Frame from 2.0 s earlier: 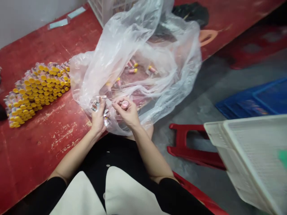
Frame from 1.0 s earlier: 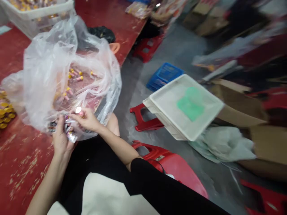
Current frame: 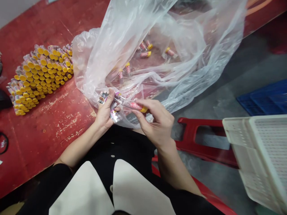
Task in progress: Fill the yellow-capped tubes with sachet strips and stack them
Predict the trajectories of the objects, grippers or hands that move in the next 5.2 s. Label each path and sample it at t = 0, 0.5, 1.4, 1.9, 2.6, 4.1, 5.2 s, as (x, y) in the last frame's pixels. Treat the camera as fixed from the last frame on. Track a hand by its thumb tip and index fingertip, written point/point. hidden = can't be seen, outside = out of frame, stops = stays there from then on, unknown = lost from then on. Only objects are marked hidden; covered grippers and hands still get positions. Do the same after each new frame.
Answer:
bunch of printed sachet strips: (109, 103) (108, 105) (65, 111) (87, 97) (96, 100) (93, 104) (89, 95)
yellow-capped tube: (137, 107) (125, 104) (63, 66) hidden hidden hidden hidden
yellow-capped tube: hidden hidden hidden (144, 57) (132, 89) (106, 96) hidden
left hand: (116, 86)/(113, 97) (127, 100)/(117, 93) (61, 99)/(62, 98) (92, 84)/(93, 90) (100, 82)/(98, 93) (108, 98)/(105, 101) (97, 87)/(95, 89)
right hand: (133, 112)/(133, 103) (130, 111)/(128, 99) (59, 67)/(60, 68) (130, 69)/(132, 62) (133, 84)/(125, 81) (111, 100)/(108, 96) (138, 59)/(141, 55)

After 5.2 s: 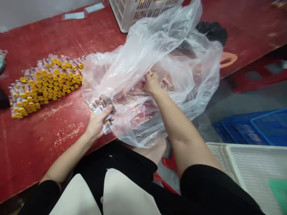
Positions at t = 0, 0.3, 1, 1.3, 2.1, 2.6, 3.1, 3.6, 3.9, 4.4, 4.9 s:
bunch of printed sachet strips: (103, 110) (111, 112) (107, 115) (110, 115) (105, 113) (112, 115) (109, 115) (110, 117) (111, 119) (108, 118) (107, 118)
yellow-capped tube: (148, 78) (142, 113) (140, 116) (140, 115) (138, 118) (146, 118) (143, 121) (145, 126) (137, 125) (149, 124) (139, 124)
left hand: (114, 105)/(108, 105) (124, 104)/(117, 105) (120, 108)/(108, 105) (120, 104)/(118, 106) (112, 102)/(107, 101) (125, 108)/(120, 106) (119, 105)/(114, 106) (120, 109)/(116, 109) (121, 114)/(117, 114) (121, 112)/(117, 112) (116, 109)/(113, 111)
right hand: (143, 81)/(146, 79) (136, 104)/(139, 103) (127, 107)/(128, 109) (125, 105)/(126, 109) (132, 121)/(135, 105) (131, 110)/(132, 116) (134, 118)/(140, 110) (137, 124)/(139, 114) (135, 125)/(135, 114) (130, 120)/(129, 119) (136, 129)/(131, 119)

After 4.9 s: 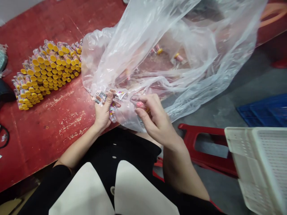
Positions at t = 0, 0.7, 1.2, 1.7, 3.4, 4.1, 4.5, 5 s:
bunch of printed sachet strips: (105, 102) (110, 103) (112, 104) (95, 103) (118, 96) (126, 97) (117, 102) (116, 103)
yellow-capped tube: (140, 105) (143, 105) (134, 106) (112, 100) hidden hidden hidden hidden
yellow-capped tube: hidden hidden hidden hidden hidden (169, 100) (184, 103) (156, 109)
left hand: (113, 90)/(113, 95) (120, 92)/(119, 97) (133, 105)/(124, 90) (111, 101)/(104, 86) (135, 84)/(125, 90) (148, 90)/(129, 94) (135, 92)/(124, 98) (130, 91)/(125, 98)
right hand: (136, 110)/(132, 101) (139, 110)/(144, 99) (138, 112)/(137, 103) (117, 102)/(115, 102) unknown

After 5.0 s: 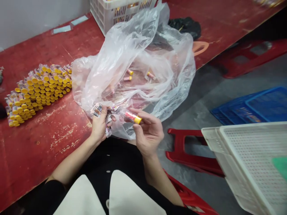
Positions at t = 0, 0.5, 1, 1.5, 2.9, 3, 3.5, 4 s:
bunch of printed sachet strips: (101, 114) (95, 114) (94, 115) (97, 118) (78, 113) (84, 109) (98, 113) (101, 115)
yellow-capped tube: (131, 117) (126, 121) (125, 120) (116, 121) hidden hidden hidden hidden
yellow-capped tube: (127, 79) (127, 79) (127, 79) (127, 79) (126, 75) (128, 74) (133, 109) (131, 113)
left hand: (109, 104)/(109, 110) (105, 104)/(103, 106) (103, 105)/(102, 108) (108, 113)/(106, 110) (81, 102)/(84, 108) (89, 99)/(90, 105) (101, 102)/(103, 104) (114, 104)/(106, 110)
right hand: (133, 123)/(140, 116) (132, 125)/(130, 119) (131, 123)/(129, 119) (119, 126)/(118, 116) (125, 80)/(123, 78) (125, 82)/(123, 79) (116, 105)/(118, 105) (117, 106)/(115, 110)

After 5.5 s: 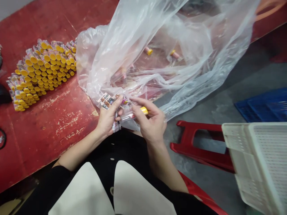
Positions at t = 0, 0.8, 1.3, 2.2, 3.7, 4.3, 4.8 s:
bunch of printed sachet strips: (110, 106) (105, 107) (106, 108) (110, 110) (93, 101) (142, 108) (142, 108)
yellow-capped tube: (138, 112) (139, 111) (138, 109) (131, 113) hidden hidden hidden
yellow-capped tube: hidden hidden hidden hidden (149, 42) (176, 119) (183, 121)
left hand: (127, 95)/(121, 101) (114, 91)/(111, 99) (118, 93)/(115, 101) (127, 100)/(125, 101) (106, 91)/(100, 100) (165, 101)/(144, 107) (164, 100)/(144, 113)
right hand: (135, 105)/(132, 105) (142, 109)/(139, 107) (144, 114)/(140, 104) (135, 116)/(134, 111) (140, 39)/(145, 35) (162, 111)/(153, 112) (162, 110)/(158, 108)

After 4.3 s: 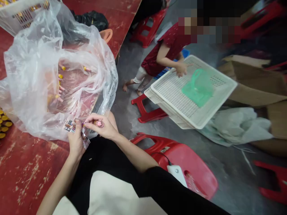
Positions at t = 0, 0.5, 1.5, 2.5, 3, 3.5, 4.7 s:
bunch of printed sachet strips: (75, 129) (74, 130) (67, 133) (53, 141) (17, 163) (14, 161) (62, 141)
yellow-capped tube: (99, 124) (104, 121) (95, 125) (66, 131) outside hidden hidden
yellow-capped tube: (87, 69) (87, 69) (87, 69) (87, 69) (87, 69) hidden (97, 118)
left hand: (82, 117)/(81, 125) (81, 118)/(81, 131) (72, 120)/(75, 124) (63, 132)/(66, 130) (8, 151)/(15, 149) (12, 148)/(24, 149) (67, 127)/(69, 129)
right hand: (83, 126)/(87, 126) (87, 123)/(89, 120) (96, 130)/(92, 123) (74, 132)/(68, 130) outside unknown

